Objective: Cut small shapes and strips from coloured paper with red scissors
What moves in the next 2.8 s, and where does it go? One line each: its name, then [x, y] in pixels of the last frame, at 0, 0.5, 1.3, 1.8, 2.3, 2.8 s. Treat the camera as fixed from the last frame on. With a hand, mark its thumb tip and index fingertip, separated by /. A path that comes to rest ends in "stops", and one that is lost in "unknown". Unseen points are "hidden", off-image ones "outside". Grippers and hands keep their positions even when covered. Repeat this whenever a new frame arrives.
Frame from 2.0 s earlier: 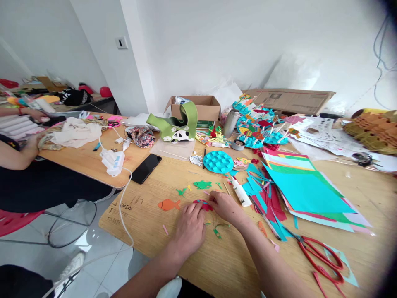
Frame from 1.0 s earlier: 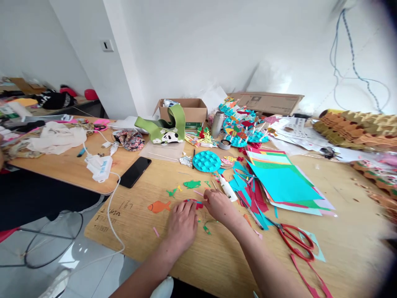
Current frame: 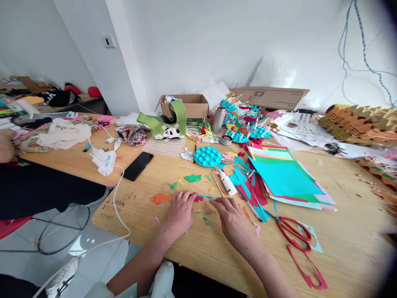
left hand: [190, 206]/[199, 196] [185, 196]/[196, 195] [179, 205]/[187, 201] [209, 216]/[215, 203] [220, 218]/[230, 206] [295, 217]/[292, 208]
right hand: [224, 212]/[208, 202] [223, 209]/[214, 204] [252, 247]/[245, 236] [322, 222]/[321, 217] [304, 180]/[313, 181] [302, 175]/[316, 179]

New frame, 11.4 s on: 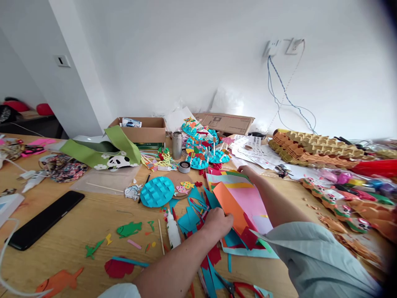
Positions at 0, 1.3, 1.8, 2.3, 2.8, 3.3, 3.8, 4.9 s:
yellow paper sheet: [238, 186] [238, 186] [238, 186] [238, 186] [242, 197] [242, 191] [247, 190] outside
bunch of coloured paper sheets: [233, 213] [233, 211] [233, 211] [224, 202] [228, 210] [225, 210] [217, 206] [228, 206]
left hand: [229, 214]/[226, 219] [226, 214]/[229, 222] [229, 214]/[228, 221] [230, 206]/[229, 214] [228, 210]/[229, 211] [225, 209]/[224, 208] [210, 203]/[209, 201] [225, 197]/[224, 197]
right hand: [234, 169]/[235, 167] [257, 210]/[264, 210] [265, 209]/[268, 209] [231, 220]/[227, 219] [247, 207]/[257, 201] [251, 191]/[251, 190] [265, 190]/[269, 187] [339, 284]/[351, 271]

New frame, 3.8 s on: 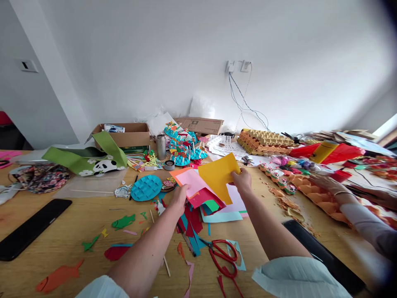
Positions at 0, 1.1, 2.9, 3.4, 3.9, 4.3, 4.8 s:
yellow paper sheet: [219, 175] [262, 242] [253, 251] [215, 265] [155, 288] outside [88, 247]
bunch of coloured paper sheets: [196, 187] [204, 186] [206, 199] stops
left hand: [191, 186]/[190, 185] [202, 180]/[201, 180] outside outside [55, 297]/outside outside [30, 296]/[62, 258]
right hand: [230, 173]/[233, 171] [271, 221]/[278, 213] [260, 290]/[269, 271] unknown

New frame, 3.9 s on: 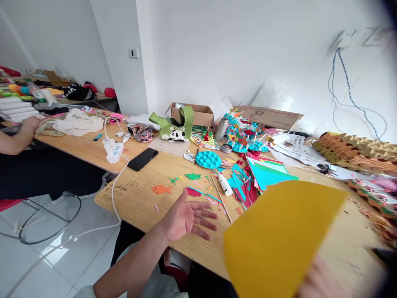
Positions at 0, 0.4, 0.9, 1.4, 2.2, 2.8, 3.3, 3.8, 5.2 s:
yellow paper sheet: [236, 217] [194, 203] [192, 176] [197, 158] [189, 148] [197, 149] [196, 158] [193, 168] [181, 170]
left hand: [186, 190]/[214, 208] [167, 196]/[191, 195] [177, 183]/[180, 175] [183, 165]/[184, 158] [186, 162]/[186, 157] [172, 155]/[181, 153] [159, 152]/[176, 152] [179, 162]/[181, 159] [169, 160]/[173, 155]

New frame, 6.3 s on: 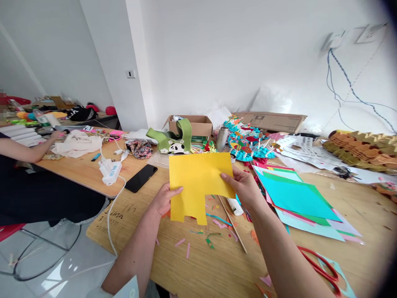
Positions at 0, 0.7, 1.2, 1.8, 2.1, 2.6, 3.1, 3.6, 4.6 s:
yellow paper sheet: [197, 182] [190, 178] [188, 177] [194, 181] [198, 184] [199, 182] [200, 183] [190, 175] [191, 177]
red scissors: [318, 265] [318, 265] [313, 257] [256, 203] [255, 202] [258, 204] [258, 205] [246, 209] [245, 209]
left hand: [184, 189]/[186, 184] [180, 184]/[179, 176] [179, 184]/[179, 177] [182, 187]/[183, 180] [185, 188]/[187, 183] [185, 188]/[186, 181] [188, 191]/[188, 184] [181, 184]/[180, 177] [183, 185]/[181, 178]
right hand: [220, 175]/[217, 169] [280, 208]/[278, 214] [328, 267]/[313, 261] [234, 195]/[239, 195] [234, 199]/[243, 200] [236, 197]/[247, 201] [237, 198]/[247, 201] [235, 199]/[235, 211] [230, 203]/[232, 213]

